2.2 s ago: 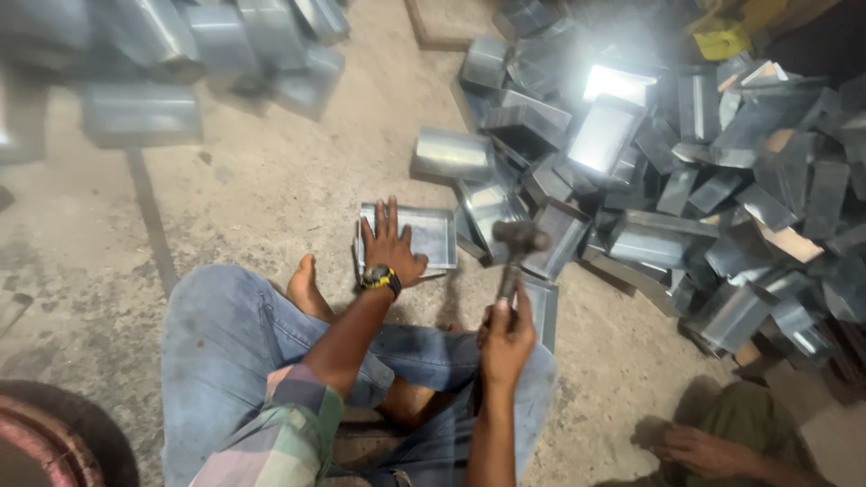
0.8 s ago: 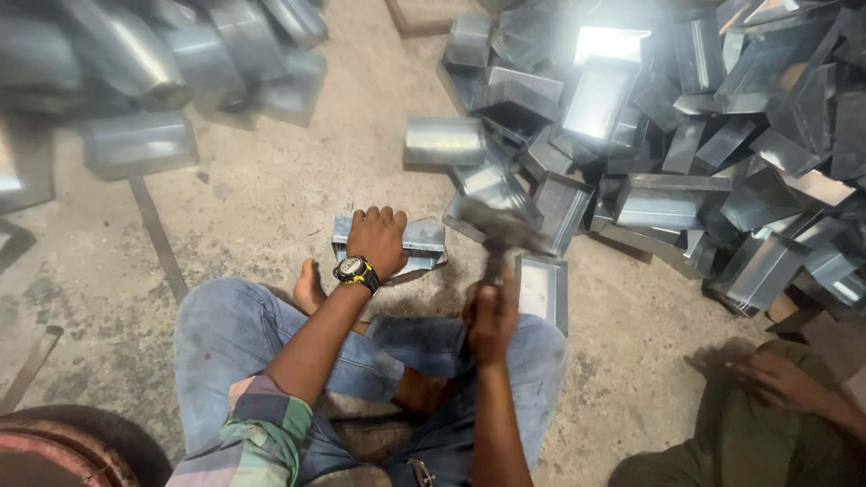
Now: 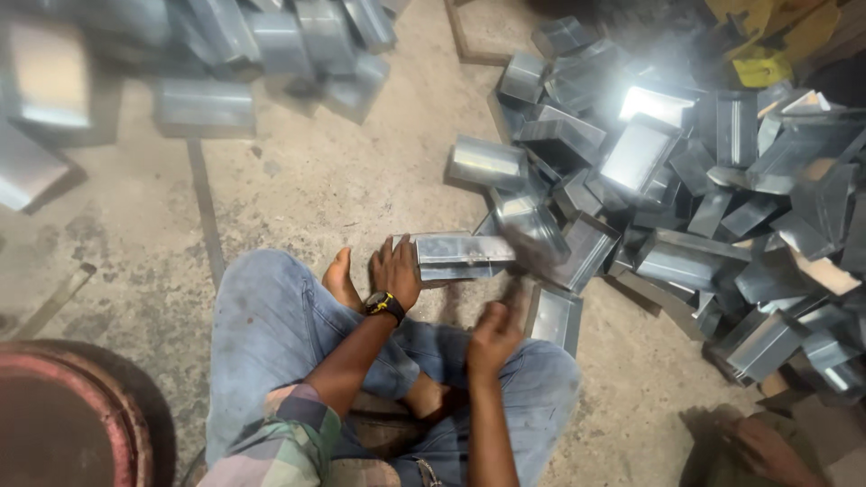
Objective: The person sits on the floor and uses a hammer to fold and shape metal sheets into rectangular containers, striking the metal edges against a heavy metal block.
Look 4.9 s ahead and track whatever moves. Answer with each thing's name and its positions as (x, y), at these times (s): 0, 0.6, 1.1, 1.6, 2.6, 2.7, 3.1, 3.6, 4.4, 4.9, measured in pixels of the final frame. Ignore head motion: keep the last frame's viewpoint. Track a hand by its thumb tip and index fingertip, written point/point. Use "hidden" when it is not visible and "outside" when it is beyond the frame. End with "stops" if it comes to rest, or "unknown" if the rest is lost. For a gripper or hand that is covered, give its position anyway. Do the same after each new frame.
ball-peen hammer: (521, 275) (469, 275) (566, 286) (537, 270) (704, 336) (613, 292) (535, 288) (570, 297) (441, 272) (488, 273)
sheet metal tray: (453, 254) (450, 263) (438, 260) (444, 252) (421, 257) (424, 253) (432, 255) (440, 255) (447, 256) (451, 247)
left hand: (414, 268)/(410, 245) (413, 259)/(409, 249) (442, 239)/(446, 231) (448, 242)/(451, 235) (432, 253)/(435, 244) (432, 250)/(435, 244) (441, 250)/(442, 245) (412, 252)/(413, 228) (406, 262)/(401, 251) (408, 247)/(403, 227)
right hand: (498, 295)/(507, 282) (458, 309)/(471, 287) (549, 335)/(579, 305) (522, 309)/(543, 278) (619, 349)/(672, 339) (560, 304)/(593, 287) (520, 326)/(541, 302) (544, 335)/(576, 311) (440, 305)/(455, 283) (475, 310)/(501, 282)

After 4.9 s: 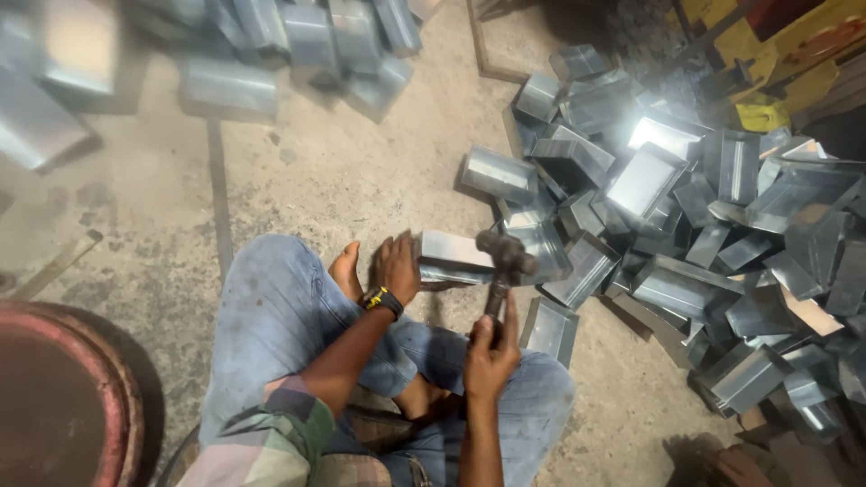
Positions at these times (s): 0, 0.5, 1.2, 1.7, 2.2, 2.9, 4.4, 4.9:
ball-peen hammer: (499, 281) (552, 284) (513, 330) (508, 329) (508, 328) (502, 329) (495, 327) (559, 294)
sheet metal tray: (460, 254) (458, 263) (446, 276) hidden hidden hidden hidden hidden
sheet metal tray: (498, 174) (498, 174) (498, 174) (498, 174) (498, 174) (498, 174) (428, 253) (448, 239)
left hand: (417, 251)/(414, 231) (462, 251)/(464, 245) (424, 270)/(412, 276) (364, 26)/(356, 22) (412, 234)/(396, 240) (386, 227)/(382, 240) (418, 293)/(426, 286) (462, 237)/(445, 201)
right hand: (485, 317)/(511, 291) (530, 313)/(557, 282) (503, 347)/(515, 331) (499, 348)/(515, 330) (499, 343)/(517, 323) (487, 345)/(504, 328) (486, 345)/(497, 328) (529, 330)/(557, 313)

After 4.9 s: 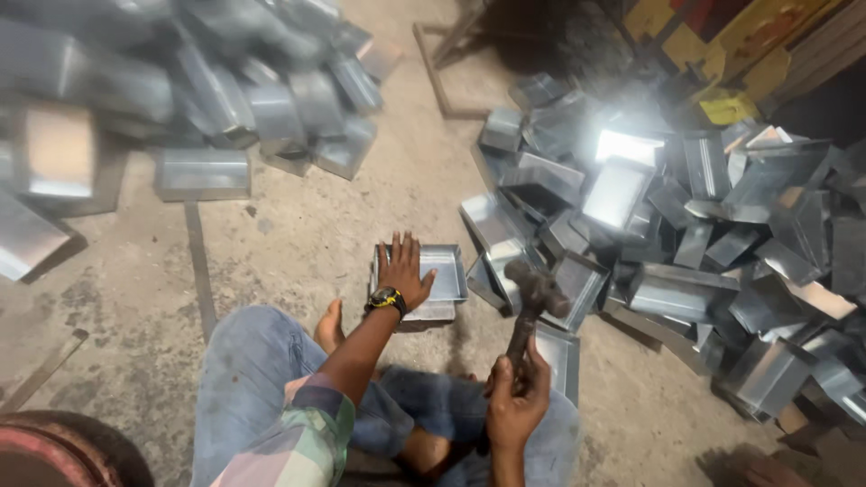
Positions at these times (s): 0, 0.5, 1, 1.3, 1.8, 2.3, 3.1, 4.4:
ball-peen hammer: (526, 318) (495, 320) (474, 297) (499, 316) (533, 316) (487, 321) (511, 316) (618, 344)
sheet metal tray: (419, 273) (414, 274) (412, 301) (413, 306) (420, 275) (417, 273) (414, 274) (411, 292)
left hand: (432, 269)/(411, 236) (427, 276)/(411, 240) (418, 312)/(412, 264) (409, 278)/(411, 268) (429, 292)/(415, 244) (429, 288)/(420, 241) (428, 295)/(421, 265) (419, 300)/(420, 277)
right hand: (501, 360)/(528, 338) (483, 352)/(498, 330) (467, 327)/(480, 303) (489, 349)/(505, 329) (509, 357)/(530, 334) (477, 347)/(489, 324) (497, 354)/(514, 333) (561, 376)/(600, 365)

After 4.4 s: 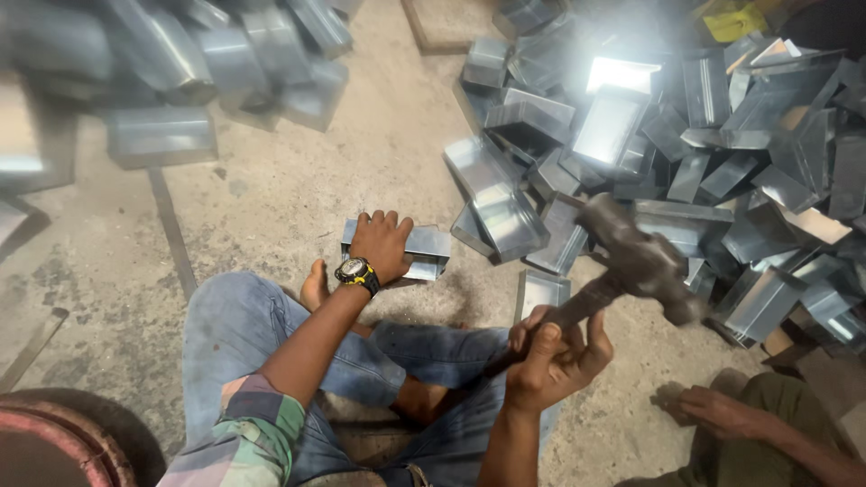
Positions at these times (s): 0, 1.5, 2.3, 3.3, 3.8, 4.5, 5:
ball-peen hammer: (606, 287) (412, 258) (533, 247) (722, 363) (510, 240) (603, 315) (488, 269)
sheet metal tray: (395, 246) (411, 241) (395, 243) (391, 250) (388, 251) (430, 243) (436, 233)
left hand: (404, 254)/(403, 230) (372, 253)/(364, 236) (398, 229)/(399, 224) (394, 246)/(395, 236) (391, 243)/(390, 238) (393, 260)/(386, 238) (396, 257)/(389, 241)
right hand: (549, 322)/(588, 309) (420, 288)/(437, 266) (505, 301)/(543, 263) (634, 335)/(691, 318) (501, 295)/(511, 277) (531, 338)/(561, 319) (460, 305)/(467, 290)

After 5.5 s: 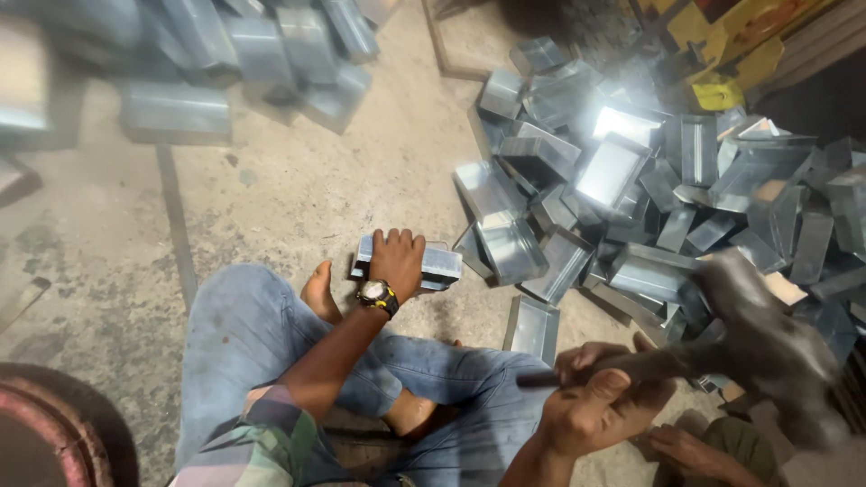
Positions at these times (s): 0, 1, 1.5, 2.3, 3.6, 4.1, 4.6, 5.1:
ball-peen hammer: (704, 356) (480, 285) (487, 296) (467, 285) (409, 283) (409, 287) (449, 289) (482, 289)
sheet metal tray: (407, 262) (409, 256) (411, 258) (421, 257) (419, 258) (419, 261) (423, 262) (407, 235)
left hand: (413, 265)/(416, 250) (414, 259)/(418, 245) (415, 251)/(417, 245) (374, 269)/(367, 240) (377, 273)/(372, 246) (379, 276)/(369, 247) (378, 275)/(370, 245) (372, 254)/(366, 257)
right hand: (615, 369)/(635, 345) (484, 322)/(493, 309) (475, 332)/(485, 317) (456, 315)/(463, 309) (407, 322)/(418, 305) (416, 327)/(426, 310) (438, 331)/(440, 317) (469, 328)/(469, 318)

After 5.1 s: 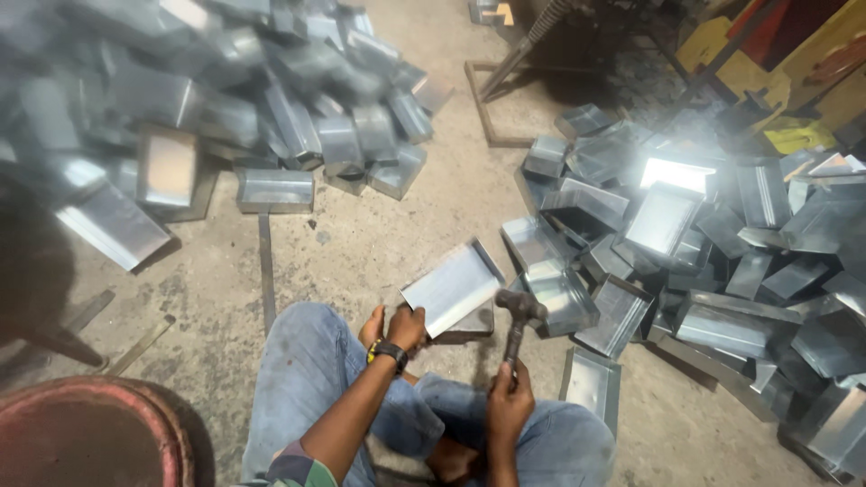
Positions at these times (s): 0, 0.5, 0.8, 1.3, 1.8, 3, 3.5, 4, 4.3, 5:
ball-peen hammer: (517, 330) (544, 357) (547, 360) (549, 359) (549, 354) (554, 330) (518, 315) (543, 326) (592, 329) (582, 319)
sheet metal tray: (533, 245) (533, 245) (533, 245) (522, 259) (461, 279) (459, 299) (455, 315) (468, 308) (459, 288) (453, 309)
left hand: (421, 304)/(416, 308) (372, 162)/(361, 165) (464, 291)/(463, 274) (509, 292)/(516, 276) (502, 304)/(496, 301) (463, 309)/(454, 268) (461, 318)/(452, 279) (468, 328)/(463, 303) (472, 302)/(464, 257) (461, 332)/(462, 300)
right hand: (505, 366)/(506, 359) (526, 384)/(524, 379) (526, 388)/(522, 382) (527, 386)/(525, 381) (529, 380)/(526, 377) (538, 374)/(548, 361) (512, 351)/(523, 340) (535, 359)/(544, 352) (551, 368)/(571, 349) (545, 360)/(571, 341)

